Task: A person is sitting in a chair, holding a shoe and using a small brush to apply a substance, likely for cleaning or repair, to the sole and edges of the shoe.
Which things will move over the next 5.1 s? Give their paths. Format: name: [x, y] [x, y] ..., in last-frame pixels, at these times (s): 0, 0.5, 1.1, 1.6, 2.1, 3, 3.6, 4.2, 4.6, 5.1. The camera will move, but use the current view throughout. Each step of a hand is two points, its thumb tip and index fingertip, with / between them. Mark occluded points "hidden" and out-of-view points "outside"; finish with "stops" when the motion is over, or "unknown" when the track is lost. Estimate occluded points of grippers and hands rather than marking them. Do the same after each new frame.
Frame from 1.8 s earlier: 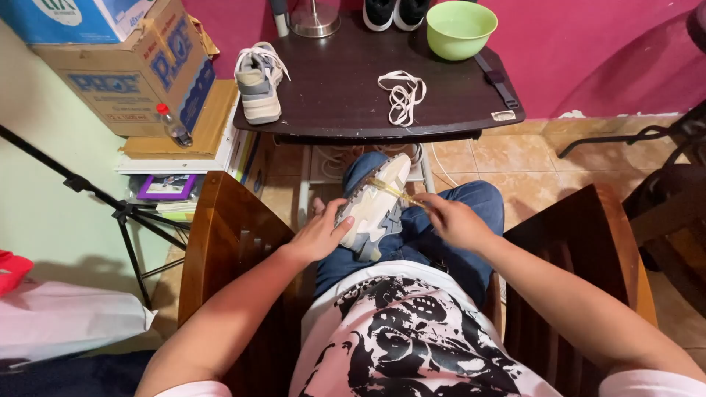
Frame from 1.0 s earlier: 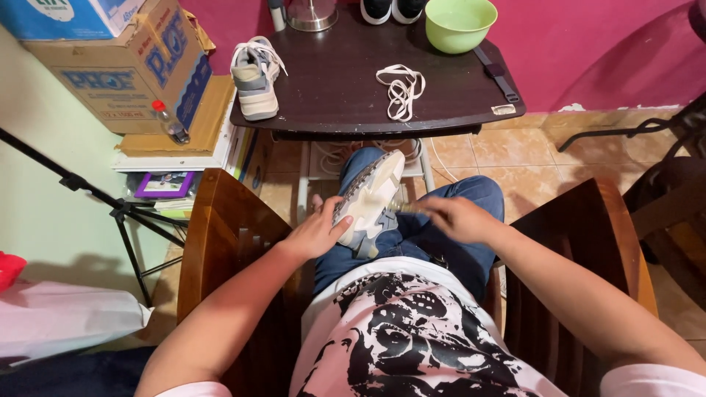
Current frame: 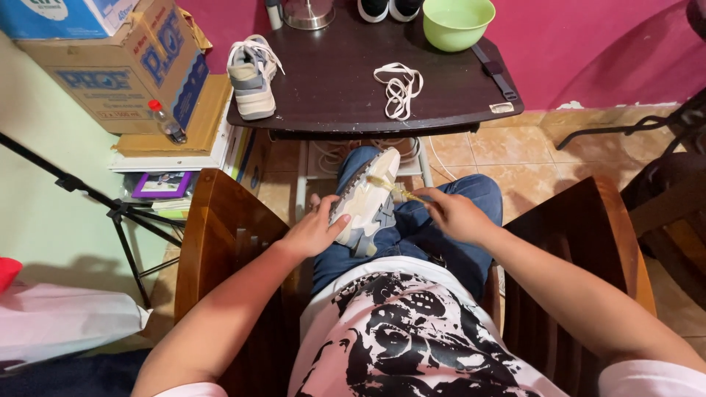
white and gray unlaced sneaker: [366, 201] [370, 202] [370, 201] [368, 200] [367, 200] [363, 198] [373, 183] [361, 140] [365, 145] [375, 165]
translucent yellow toothbrush: [402, 192] [384, 210] [386, 212] [390, 211] [399, 207] [406, 197] [414, 171] [417, 172] [422, 147] [445, 151]
left hand: [349, 217]/[338, 200] [357, 222]/[342, 202] [359, 223]/[342, 201] [356, 216]/[342, 201] [354, 216]/[341, 201] [352, 210]/[336, 200] [352, 199]/[342, 183] [337, 191]/[322, 157] [323, 192]/[321, 158] [315, 201]/[335, 172]
right hand: [429, 209]/[415, 195] [409, 229]/[395, 216] [412, 230]/[397, 217] [417, 228]/[401, 215] [425, 218]/[411, 209] [431, 215]/[421, 202] [440, 197]/[432, 180] [453, 189]/[442, 183] [458, 178]/[445, 163] [469, 175]/[459, 158]

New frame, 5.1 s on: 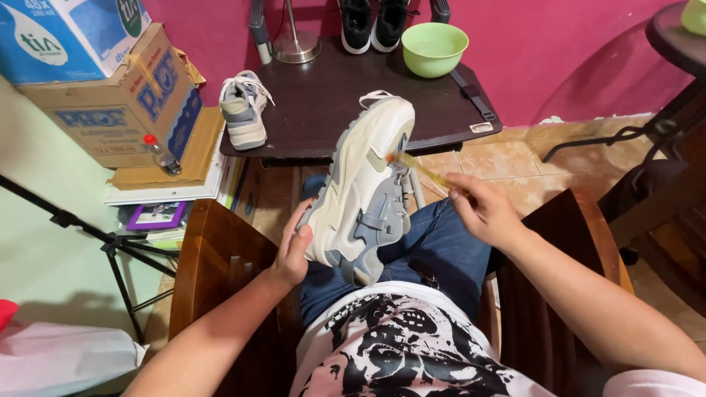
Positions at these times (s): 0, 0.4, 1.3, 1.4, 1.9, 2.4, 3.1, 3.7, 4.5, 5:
white and gray unlaced sneaker: [362, 190] [363, 195] [359, 196] [357, 194] [357, 192] [355, 189] [357, 181] [349, 177] [364, 193] [363, 191]
translucent yellow toothbrush: [428, 173] [430, 182] [413, 211] [419, 192] [416, 189] [408, 204] [420, 176] [395, 198] [394, 202] [395, 210]
left hand: [305, 227]/[324, 198] [306, 229]/[329, 202] [302, 226]/[327, 201] [300, 225]/[328, 202] [302, 224]/[324, 201] [302, 220]/[320, 194] [314, 215]/[314, 189] [337, 224]/[315, 194] [352, 236]/[328, 204] [341, 229]/[328, 205]
right hand: [452, 195]/[441, 180] [454, 200]/[443, 191] [450, 211]/[435, 209] [450, 202]/[436, 193] [446, 204]/[436, 196] [447, 212]/[434, 206] [451, 197]/[438, 185] [428, 220]/[423, 214] [424, 220]/[415, 212] [419, 224]/[413, 219]

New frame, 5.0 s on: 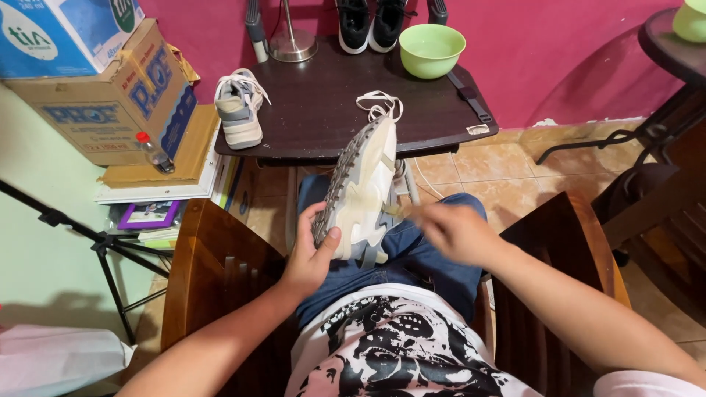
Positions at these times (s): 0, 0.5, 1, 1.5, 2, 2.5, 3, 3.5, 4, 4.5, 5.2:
translucent yellow toothbrush: [393, 210] [406, 191] [397, 221] [387, 223] [379, 222] [363, 241] [389, 210] [398, 213] [397, 202] [409, 190] [404, 228]
right hand: [417, 224]/[410, 219] [444, 216]/[430, 199] [438, 230]/[419, 219] [421, 232]/[409, 222] [421, 238]/[408, 228] [400, 275]/[387, 258] [420, 234]/[410, 220] [424, 227]/[417, 222] [436, 224]/[428, 214] [450, 212]/[438, 200] [449, 238]/[436, 232]

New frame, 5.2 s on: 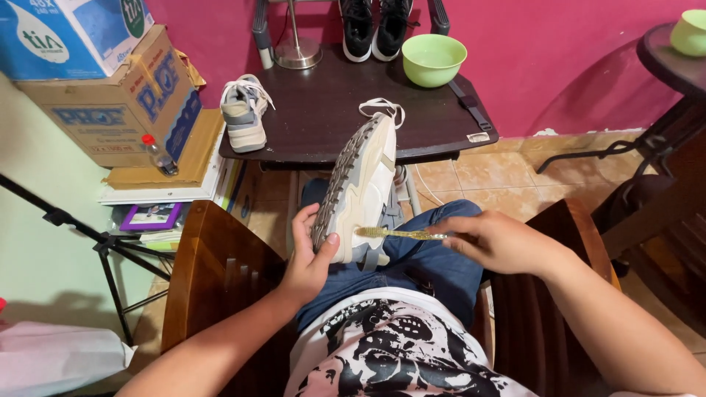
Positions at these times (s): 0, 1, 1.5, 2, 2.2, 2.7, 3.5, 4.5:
white and gray unlaced sneaker: [357, 191] [357, 189] [362, 189] [363, 195] [359, 187] [348, 181] [342, 180] [348, 184]
translucent yellow toothbrush: [404, 234] [422, 200] [418, 201] [415, 202] [405, 216] [398, 233] [403, 216] [408, 199]
left hand: [334, 237]/[316, 207] [317, 237]/[314, 210] [313, 235]/[317, 210] [311, 233]/[322, 207] [318, 235]/[315, 206] [325, 232]/[310, 203] [309, 225]/[305, 202] [333, 235]/[310, 204]
right hand: [448, 243]/[435, 238] [450, 208]/[437, 201] [445, 211]/[434, 201] [444, 212]/[431, 199] [444, 226]/[431, 220] [434, 241]/[422, 235] [437, 225]/[422, 216] [445, 218]/[430, 206]

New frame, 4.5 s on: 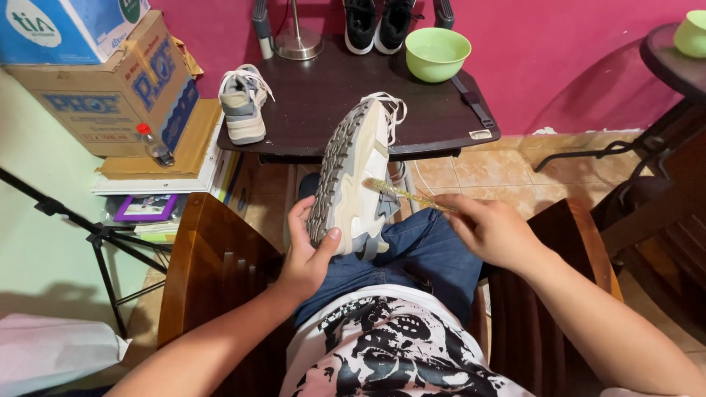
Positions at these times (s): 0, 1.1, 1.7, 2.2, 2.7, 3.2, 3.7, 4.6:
white and gray unlaced sneaker: [352, 180] [347, 176] [350, 176] [350, 178] [369, 196] [371, 204] [366, 194] [363, 185]
translucent yellow toothbrush: [411, 196] [395, 240] [392, 223] [396, 202] [397, 215] [420, 183] [417, 198] [415, 227]
left hand: [335, 231]/[312, 199] [334, 228]/[308, 196] [328, 231]/[310, 200] [332, 231]/[315, 201] [341, 240]/[327, 208] [348, 244]/[329, 209] [339, 235]/[325, 204] [327, 234]/[319, 203]
right hand: [449, 217]/[434, 205] [435, 248]/[423, 242] [431, 241]/[417, 230] [429, 229]/[419, 211] [436, 232]/[427, 223] [456, 208]/[445, 192] [452, 221]/[439, 209] [459, 237]/[442, 229]

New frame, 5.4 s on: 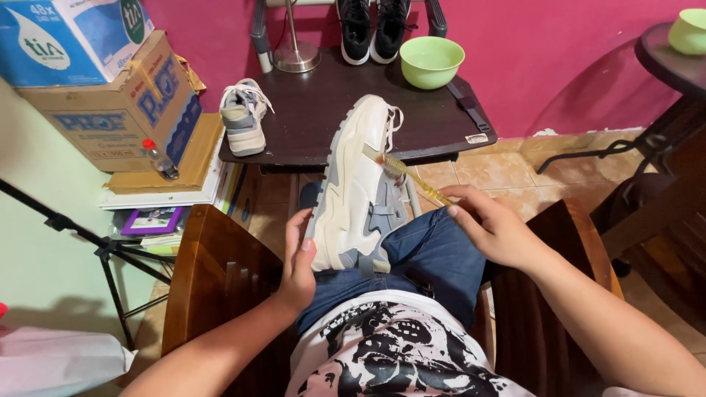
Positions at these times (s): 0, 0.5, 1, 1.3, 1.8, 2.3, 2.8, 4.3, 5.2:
white and gray unlaced sneaker: [355, 186] [354, 190] [355, 193] [358, 193] [354, 190] [358, 197] [356, 199] [349, 190] [366, 208]
translucent yellow toothbrush: [417, 181] [412, 186] [407, 217] [412, 200] [416, 188] [414, 188] [419, 196] [403, 192] [387, 229]
left hand: [310, 239]/[312, 209] [306, 240]/[310, 210] [307, 239]/[312, 208] [311, 239]/[315, 206] [303, 239]/[310, 207] [299, 244]/[312, 210] [297, 243]/[310, 211] [329, 242]/[309, 211] [333, 246]/[322, 218]
right hand: [456, 209]/[438, 195] [444, 217]/[433, 206] [434, 227]/[427, 224] [446, 219]/[439, 215] [446, 212]/[434, 202] [443, 211]/[431, 203] [449, 208]/[435, 198] [438, 221]/[431, 207] [422, 245]/[414, 240]

